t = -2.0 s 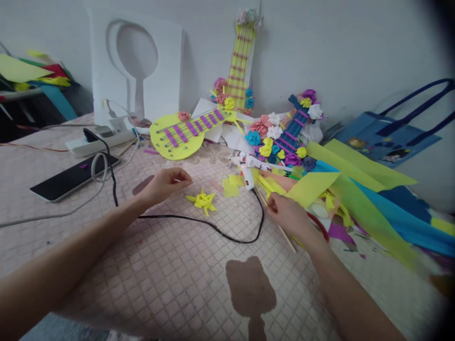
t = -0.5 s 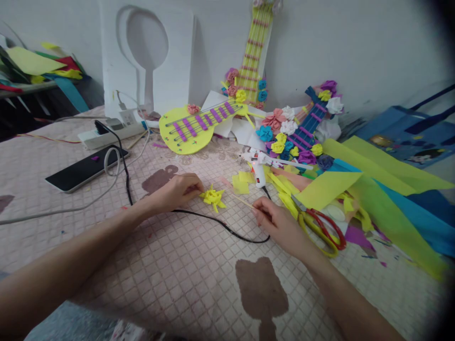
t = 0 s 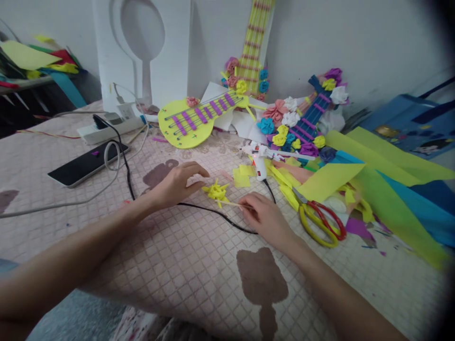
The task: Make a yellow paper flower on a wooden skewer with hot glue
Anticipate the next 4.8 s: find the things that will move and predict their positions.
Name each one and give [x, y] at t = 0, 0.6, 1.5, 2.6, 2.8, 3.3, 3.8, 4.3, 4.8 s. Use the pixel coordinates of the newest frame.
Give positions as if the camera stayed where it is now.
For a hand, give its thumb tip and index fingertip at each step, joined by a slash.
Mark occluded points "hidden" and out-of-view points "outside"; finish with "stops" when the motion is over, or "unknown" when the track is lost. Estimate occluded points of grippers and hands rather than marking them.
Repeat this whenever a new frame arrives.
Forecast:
wooden skewer: [245, 207] [246, 206] [248, 203] [243, 199] [242, 198] [243, 198] [244, 198] [243, 201] [241, 203]
left hand: [205, 183]/[208, 180] [217, 204]/[218, 202] [221, 205]/[218, 203] [220, 205]/[223, 202] [220, 206]/[221, 204] [224, 206]/[220, 205] [220, 205]/[217, 208] [222, 203]/[217, 206] [219, 203]/[216, 202]
right hand: [243, 208]/[241, 210] [233, 207]/[229, 208] [230, 204]/[227, 205] [231, 203]/[226, 204] [231, 203]/[226, 203] [230, 203]/[225, 203] [229, 204]/[225, 204] [224, 207]/[224, 205] [222, 205]/[222, 207]

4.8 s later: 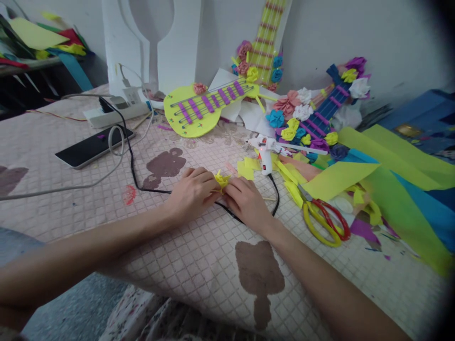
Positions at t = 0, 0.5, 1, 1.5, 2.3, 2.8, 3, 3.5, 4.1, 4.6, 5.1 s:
yellow paper flower: [222, 180] [220, 183] [219, 186] [220, 187] [220, 189] [219, 189] [220, 190] [219, 189] [215, 188] [212, 186] [209, 183]
wooden skewer: [243, 195] [244, 197] [245, 197] [245, 198] [245, 200] [246, 201] [246, 201] [246, 203] [294, 217] [272, 186] [272, 186]
white hot glue gun with black cord: [264, 150] [264, 150] [264, 150] [264, 150] [264, 150] [264, 150] [264, 150] [264, 150] [264, 150] [263, 148] [258, 177]
left hand: [221, 193]/[218, 193] [220, 195]/[214, 196] [216, 195]/[212, 197] [219, 198]/[216, 196] [218, 196]/[214, 196] [217, 195]/[212, 200] [217, 195]/[212, 199] [215, 195]/[210, 197] [209, 191]/[208, 191] [205, 190]/[205, 191] [200, 186]/[204, 190]
right hand: [224, 196]/[223, 198] [223, 198]/[222, 201] [224, 198]/[221, 200] [223, 199]/[221, 201] [223, 200]/[222, 201] [223, 200]/[222, 201] [223, 199]/[222, 201] [250, 206]/[247, 210] [290, 201]/[289, 199] [254, 159]/[259, 158] [253, 196]/[249, 194]

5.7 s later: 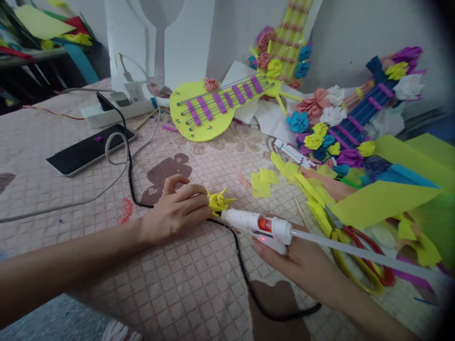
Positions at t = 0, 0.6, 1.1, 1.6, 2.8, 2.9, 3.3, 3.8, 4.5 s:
white hot glue gun with black cord: [263, 228] [259, 225] [261, 225] [264, 227] [286, 159] [288, 159] [286, 167] stops
left hand: [208, 209]/[211, 213] [210, 209]/[211, 212] [210, 209]/[211, 213] [208, 208]/[212, 212] [212, 202]/[207, 205] [212, 201]/[207, 204] [212, 201]/[208, 204] [213, 200]/[208, 203] [216, 199]/[208, 201]
right hand: [256, 243]/[255, 236] [254, 241]/[250, 233] [256, 242]/[248, 229] [258, 245]/[252, 233] [277, 174]/[282, 177] [281, 179]/[285, 176] [267, 212]/[267, 207] [220, 207]/[217, 201] [223, 205]/[219, 200]

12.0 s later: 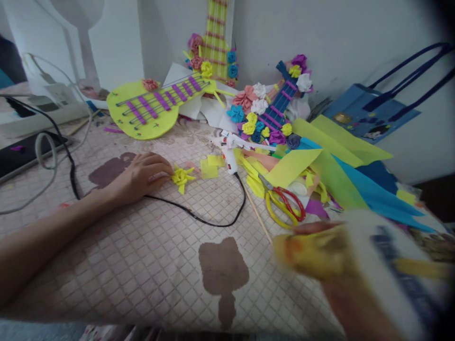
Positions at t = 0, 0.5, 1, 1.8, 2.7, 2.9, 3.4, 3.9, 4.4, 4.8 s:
yellow paper flower: [182, 177] [180, 177] [180, 177] [179, 177] [180, 174] [181, 175] [176, 177] [177, 176] [167, 164] [192, 207]
wooden skewer: [256, 209] [256, 209] [256, 209] [254, 208] [219, 194] [221, 193] [223, 192] [210, 215] [224, 201] [226, 189]
left hand: [170, 176]/[173, 175] [170, 176]/[173, 177] [169, 176]/[173, 178] [162, 176]/[173, 172] [178, 189]/[178, 195] [178, 186]/[177, 193] [163, 176]/[165, 170] [171, 182]/[174, 172] [161, 174]/[160, 151] [185, 215]/[191, 193]

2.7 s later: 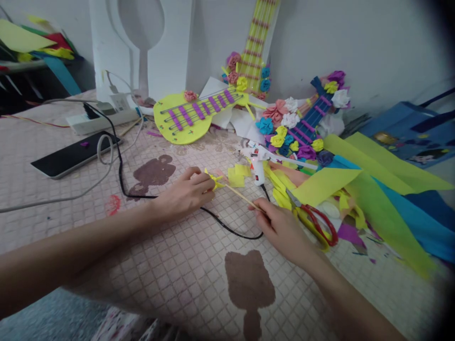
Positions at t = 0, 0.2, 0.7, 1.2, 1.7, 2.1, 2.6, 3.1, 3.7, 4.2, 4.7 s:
yellow paper flower: [213, 180] [214, 181] [210, 182] [209, 181] [207, 170] [224, 214] [222, 211] [232, 215] stops
wooden skewer: [252, 205] [254, 204] [255, 203] [240, 224] [254, 212] [255, 200] [256, 201] [258, 207] [261, 214] [264, 212] [274, 210]
left hand: [211, 194]/[209, 200] [211, 192]/[208, 197] [198, 180]/[200, 175] [203, 187]/[207, 177] [200, 179]/[202, 158] [217, 221]/[225, 200] [213, 216]/[222, 197] [209, 222]/[223, 203] [232, 208]/[240, 187] [240, 196]/[237, 197] [214, 177]/[212, 179]
right hand: [258, 213]/[253, 215] [256, 210]/[249, 207] [254, 207]/[249, 206] [241, 232]/[241, 232] [252, 215]/[250, 215] [253, 200]/[252, 201] [253, 202]/[253, 202] [263, 210]/[259, 208] [261, 216]/[258, 217] [265, 216]/[262, 214] [265, 209]/[265, 208]

